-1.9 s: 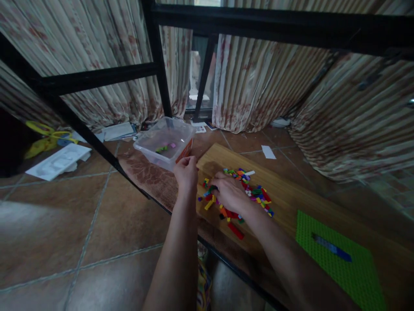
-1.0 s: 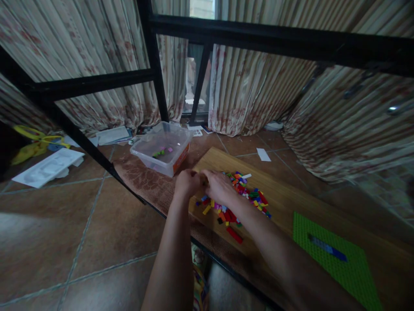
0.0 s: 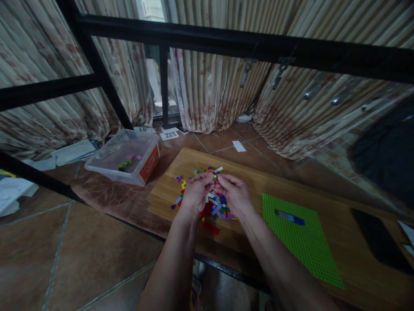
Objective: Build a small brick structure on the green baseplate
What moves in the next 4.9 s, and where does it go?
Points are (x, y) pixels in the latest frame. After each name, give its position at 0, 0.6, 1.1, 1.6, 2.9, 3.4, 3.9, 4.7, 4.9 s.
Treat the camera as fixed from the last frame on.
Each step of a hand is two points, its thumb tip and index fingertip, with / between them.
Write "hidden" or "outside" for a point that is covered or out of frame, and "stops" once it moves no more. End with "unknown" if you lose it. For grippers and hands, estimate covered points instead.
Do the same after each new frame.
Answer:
left hand: (215, 175)/(212, 176) (220, 177)/(215, 180) (202, 189)/(206, 189) (185, 180)/(190, 181) unknown
right hand: (218, 177)/(218, 177) (217, 176)/(217, 182) (221, 184)/(215, 184) (223, 181)/(216, 179) (199, 203)/(201, 199) (203, 201)/(201, 201) (204, 201)/(202, 201) (204, 197)/(203, 197) (204, 192)/(201, 189)

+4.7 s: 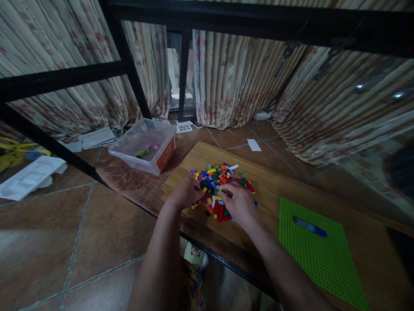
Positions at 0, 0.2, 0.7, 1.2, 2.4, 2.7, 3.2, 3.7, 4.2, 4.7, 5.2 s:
small pink brick: hidden hidden hidden (208, 176) (222, 176) hidden hidden hidden hidden hidden hidden
right hand: (219, 192)/(217, 192) (218, 187)/(215, 184) (202, 181)/(201, 179) (209, 179)/(205, 179) (223, 175)/(225, 181) (230, 181)/(230, 184) (231, 181)/(226, 179) (216, 175)/(212, 172) (216, 173)/(215, 172) (222, 172)/(218, 170) (224, 171)/(222, 169)

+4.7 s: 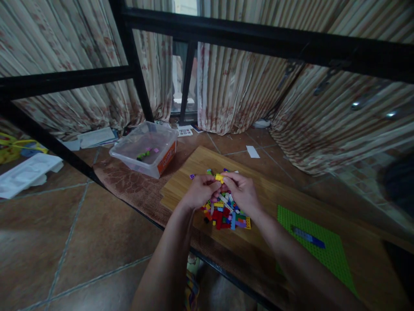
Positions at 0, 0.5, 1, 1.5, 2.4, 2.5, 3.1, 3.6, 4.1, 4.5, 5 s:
thin yellow brick: (220, 178) (220, 174) (232, 182) hidden hidden hidden hidden hidden hidden hidden hidden
left hand: (223, 184)/(220, 188) (230, 175)/(225, 187) (210, 182)/(213, 188) (207, 182)/(214, 178) (193, 178)/(197, 176) (194, 177)/(197, 175) (195, 177)/(199, 175) (202, 174)/(204, 174) (228, 173)/(224, 183) (231, 177)/(224, 184) (233, 180)/(226, 193)
right hand: (223, 178)/(218, 175) (225, 177)/(223, 175) (234, 183)/(232, 181) (233, 195)/(230, 192) (238, 186)/(232, 187) (237, 182)/(230, 182) (221, 184)/(221, 177) (222, 177)/(223, 174) (226, 165)/(224, 174) (227, 169)/(228, 179) (233, 169)/(228, 181)

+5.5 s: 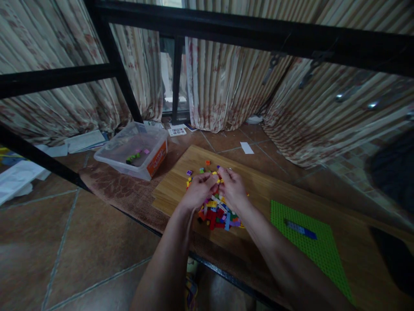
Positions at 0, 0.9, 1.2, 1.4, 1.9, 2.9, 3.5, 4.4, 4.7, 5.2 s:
left hand: (221, 173)/(214, 186) (211, 185)/(212, 190) (209, 183)/(211, 191) (209, 181)/(210, 189) (217, 176)/(217, 181) (226, 176)/(221, 183) (223, 177)/(221, 182) (215, 178)/(218, 182) (211, 175)/(214, 179) (204, 172)/(206, 175)
right hand: (219, 166)/(219, 177) (219, 178)/(216, 180) (219, 176)/(216, 175) (216, 177)/(216, 177) (217, 178)/(216, 180) (220, 179)/(219, 181) (221, 180)/(220, 179) (226, 183)/(222, 181) (227, 195)/(223, 194) (220, 192)/(216, 191)

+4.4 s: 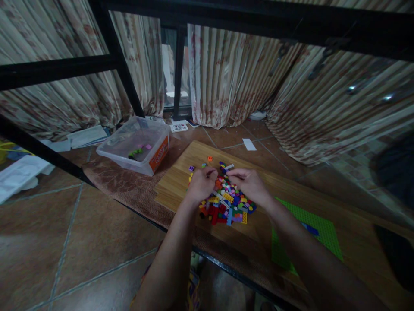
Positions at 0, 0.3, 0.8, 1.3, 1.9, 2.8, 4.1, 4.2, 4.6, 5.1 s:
yellow rectangular brick: hidden hidden hidden hidden (282, 213) (357, 248) (295, 226) stops
light blue brick: hidden hidden hidden hidden (280, 222) (319, 232) (255, 210) stops
left hand: (218, 173)/(220, 177) (214, 170)/(217, 175) (206, 167)/(209, 171) (209, 165)/(209, 166) (256, 180)/(252, 183) (330, 243)/(326, 236) (287, 229)/(289, 222) (287, 229)/(291, 220) (287, 226)/(293, 217) (291, 227)/(295, 217)
right hand: (229, 178)/(224, 176) (230, 191)/(226, 190) (223, 187)/(218, 186) (216, 200)/(214, 197) (285, 216)/(279, 215) (374, 242)/(343, 234) (303, 229)/(298, 229) (302, 231)/(296, 229) stops

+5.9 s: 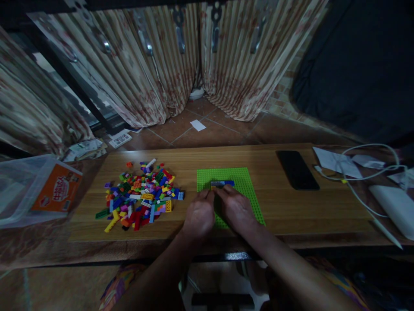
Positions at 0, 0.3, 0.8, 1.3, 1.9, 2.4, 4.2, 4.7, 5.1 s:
left hand: (210, 204)/(216, 198) (210, 205)/(216, 195) (211, 207)/(215, 195) (204, 196)/(210, 193) (214, 194)/(213, 198) (181, 180)/(186, 182) (140, 203)/(145, 198) (170, 200)/(179, 193) (172, 198)/(178, 191)
right hand: (224, 198)/(213, 191) (223, 198)/(213, 192) (222, 200)/(212, 191) (237, 187)/(229, 184) (214, 224)/(203, 221) (212, 222)/(199, 224) (197, 253)/(194, 259) (199, 250)/(196, 256) (200, 252)/(197, 256)

